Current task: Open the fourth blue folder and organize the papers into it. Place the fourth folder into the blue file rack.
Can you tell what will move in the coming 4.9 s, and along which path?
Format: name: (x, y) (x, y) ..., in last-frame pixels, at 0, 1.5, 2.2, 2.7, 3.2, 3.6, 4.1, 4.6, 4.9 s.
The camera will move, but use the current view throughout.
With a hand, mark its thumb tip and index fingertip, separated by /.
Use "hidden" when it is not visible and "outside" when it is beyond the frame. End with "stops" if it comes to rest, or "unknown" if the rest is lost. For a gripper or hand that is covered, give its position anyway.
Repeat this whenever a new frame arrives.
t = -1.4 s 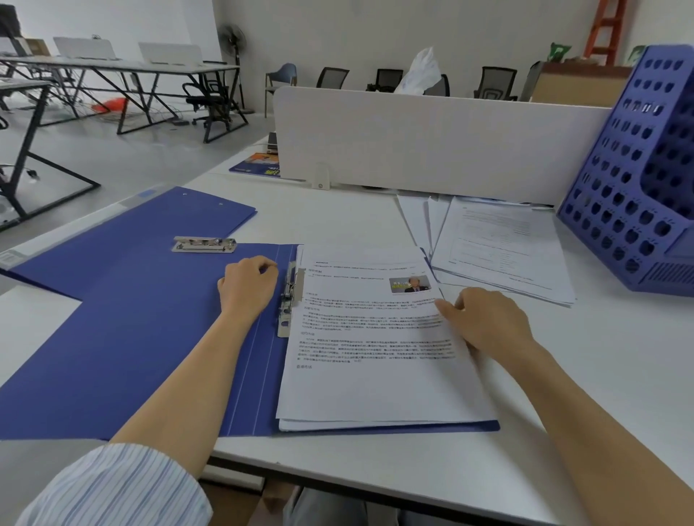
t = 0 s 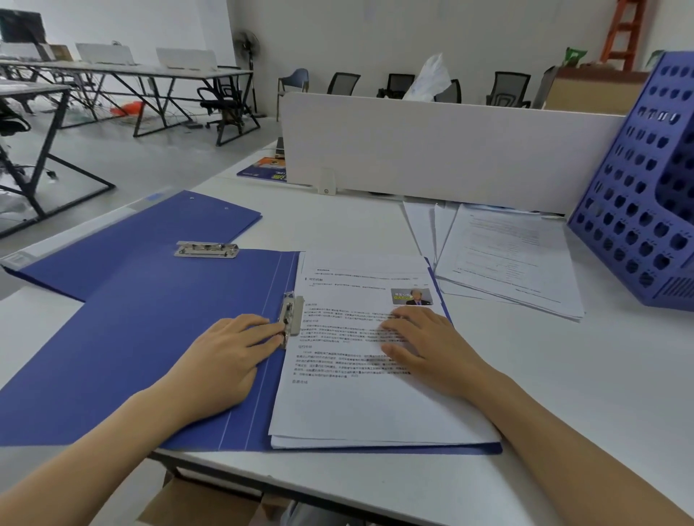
blue folder with metal clips: (260, 347) (319, 273) (440, 279) (435, 266) (439, 134) (679, 39) outside outside outside
paper stack with photo: (374, 347) (423, 276) (457, 339) hidden hidden hidden hidden hidden hidden
left hand: (250, 358)/(267, 352) (196, 295)/(181, 286) (383, 341)/(380, 290) (350, 309)/(317, 253) (390, 297)/(387, 297) (430, 224)/(426, 243) (470, 272)/(448, 247) (462, 299)/(450, 272) (447, 287)/(442, 277)
right hand: (379, 348)/(375, 322) (481, 288)/(473, 260) (532, 258)/(476, 282) (493, 298)/(478, 261) (480, 235)/(480, 192) (597, 173)/(651, 169) (614, 270)/(652, 258) outside outside

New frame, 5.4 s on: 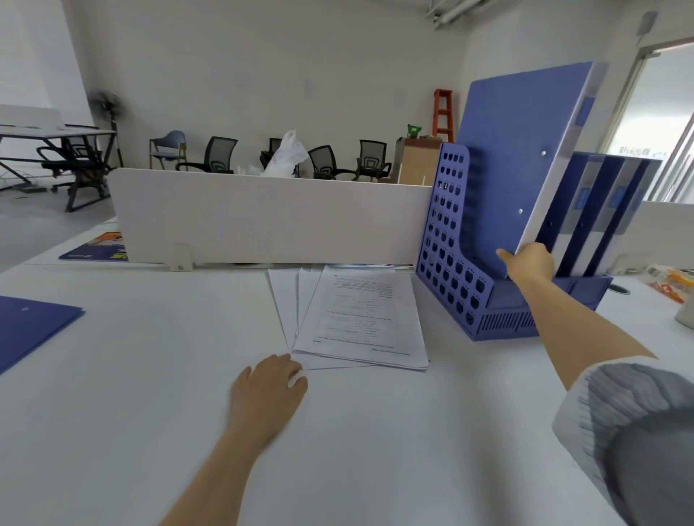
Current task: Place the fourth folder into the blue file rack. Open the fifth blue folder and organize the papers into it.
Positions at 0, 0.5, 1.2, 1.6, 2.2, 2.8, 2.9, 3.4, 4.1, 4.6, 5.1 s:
blue folder with metal clips: (520, 174) (507, 214) (479, 235) stops
blue folder with metal clips: (27, 325) (27, 325) (27, 325) (27, 325) outside (84, 449) (92, 451) (167, 447) (110, 427) (64, 452) (88, 510)
left hand: (299, 367)/(301, 358) (303, 367)/(304, 350) (293, 363)/(288, 351) (201, 410)/(209, 388) outside (173, 510)/(196, 452) (113, 524)/(158, 443) outside/(108, 437) (25, 435)/(29, 457) outside (49, 428)/(9, 472)
right hand: (501, 248)/(514, 263) (500, 250)/(530, 250) (412, 320)/(427, 282) (273, 392)/(279, 345) (207, 416)/(210, 376) (221, 422)/(217, 395) (223, 420)/(220, 397) (286, 373)/(285, 372) (297, 347)/(292, 336) (207, 447)/(210, 399) (217, 418)/(233, 399)

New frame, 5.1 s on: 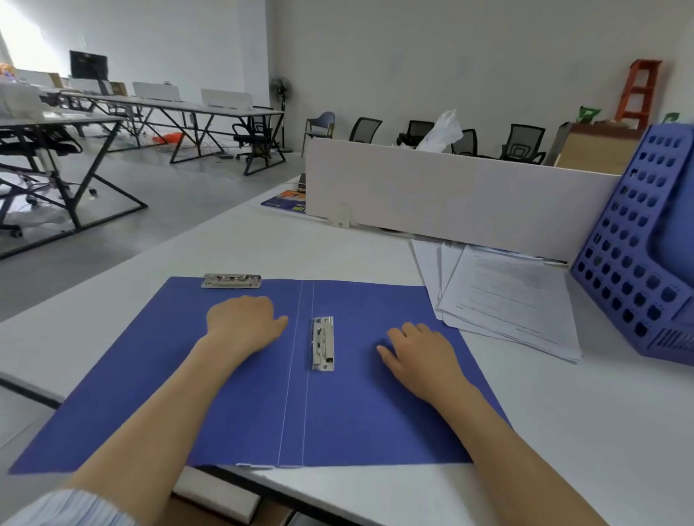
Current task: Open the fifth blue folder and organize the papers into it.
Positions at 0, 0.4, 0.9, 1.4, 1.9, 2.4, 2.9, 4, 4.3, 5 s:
blue folder with metal clips: (298, 363) (317, 369) stops
stack of printed papers: (504, 295) (504, 295) (504, 295) (504, 295) (506, 292) (507, 307) (415, 327) (452, 294) (465, 238) (437, 302)
left hand: (280, 306)/(259, 324) (307, 310)/(304, 292) (308, 312)/(304, 293) (294, 300)/(299, 295) (294, 300)/(292, 285) (369, 335)/(387, 319) (388, 303)/(402, 309) (403, 253)/(400, 258) (399, 223)/(411, 223) (375, 277)/(368, 278)
right hand: (378, 337)/(387, 330) (322, 383)/(314, 358) (329, 349)/(322, 348) (341, 307)/(325, 292) (449, 317)/(467, 310) (506, 324)/(504, 310) (400, 343)/(390, 371) (534, 261)/(532, 258) (545, 232)/(543, 223) (491, 335)/(484, 342)

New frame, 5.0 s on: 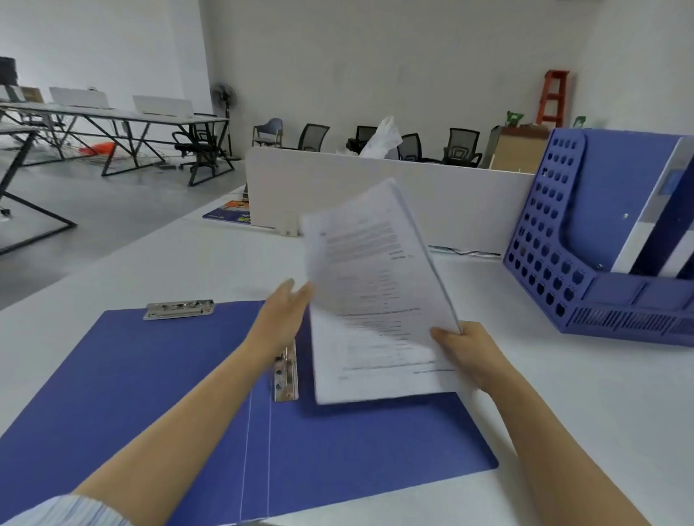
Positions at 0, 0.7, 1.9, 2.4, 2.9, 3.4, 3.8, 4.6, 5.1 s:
blue folder with metal clips: (260, 401) (260, 401) (260, 401) (260, 401) (260, 401) (260, 401) (260, 401) (291, 335) (308, 336)
stack of printed papers: (377, 304) (375, 317) (366, 357) (366, 357) (366, 357) (366, 357) (366, 357) (381, 342) (401, 338)
left hand: (316, 285)/(311, 286) (269, 311)/(260, 299) (266, 303)/(266, 291) (283, 298)/(287, 289) (285, 344)/(298, 333) (262, 383)/(291, 373) (262, 384)/(293, 367) (276, 327)/(277, 305) (181, 321)/(158, 327)
right hand: (431, 330)/(426, 337) (429, 343)/(429, 344) (409, 328)/(428, 314) (381, 370)/(370, 347) (382, 371)/(369, 347) (381, 371)/(369, 347) (377, 361)/(378, 342) (436, 339)/(425, 340) (469, 348)/(473, 348)

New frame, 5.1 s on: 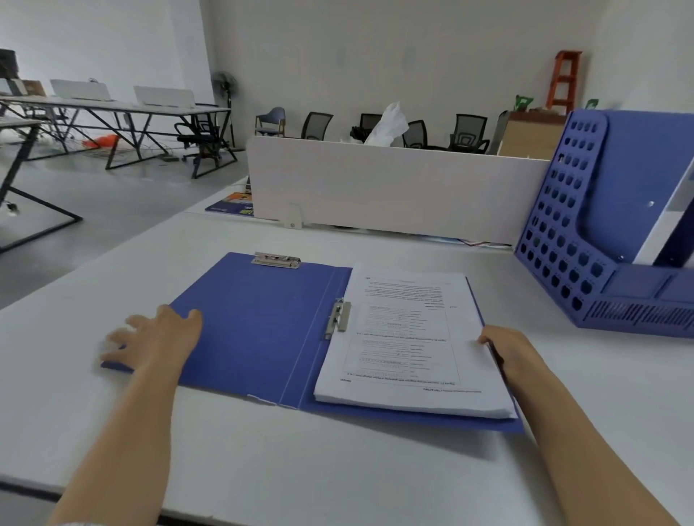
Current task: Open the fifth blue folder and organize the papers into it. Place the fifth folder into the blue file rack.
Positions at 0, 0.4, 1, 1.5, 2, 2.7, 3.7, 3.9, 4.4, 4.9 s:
blue folder with metal clips: (314, 334) (315, 333) (313, 319) (381, 337) (376, 324) (453, 199) (417, 202) (499, 183) outside (692, 133)
left hand: (185, 319)/(162, 324) (135, 309)/(119, 326) (212, 264)/(228, 263) (328, 392)/(335, 320) (314, 348)/(308, 292) (360, 299)/(381, 269) (355, 283)/(346, 279) (364, 332)/(344, 300) (365, 338)/(354, 309) (365, 338)/(355, 310)
right hand: (482, 344)/(487, 345) (484, 345)/(488, 346) (473, 340)/(469, 342) (465, 306)/(431, 325) (435, 328)/(434, 291) (431, 305)/(436, 277) (387, 335)/(404, 307) (458, 313)/(471, 319) (650, 293)/(656, 294) (634, 256)/(662, 254)

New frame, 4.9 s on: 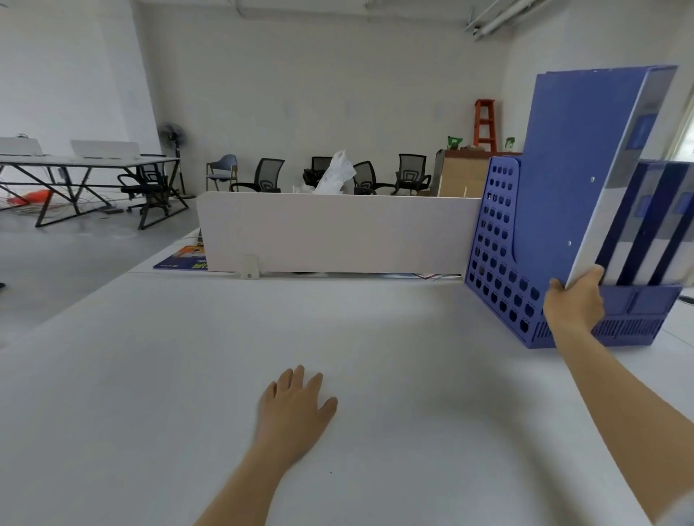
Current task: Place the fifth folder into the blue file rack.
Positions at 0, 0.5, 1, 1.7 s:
blue folder with metal clips: (580, 179) (560, 179) (561, 176) (552, 223)
right hand: (559, 281)/(581, 276) (563, 259)/(583, 253) (541, 252)/(568, 247) (535, 248)/(558, 250)

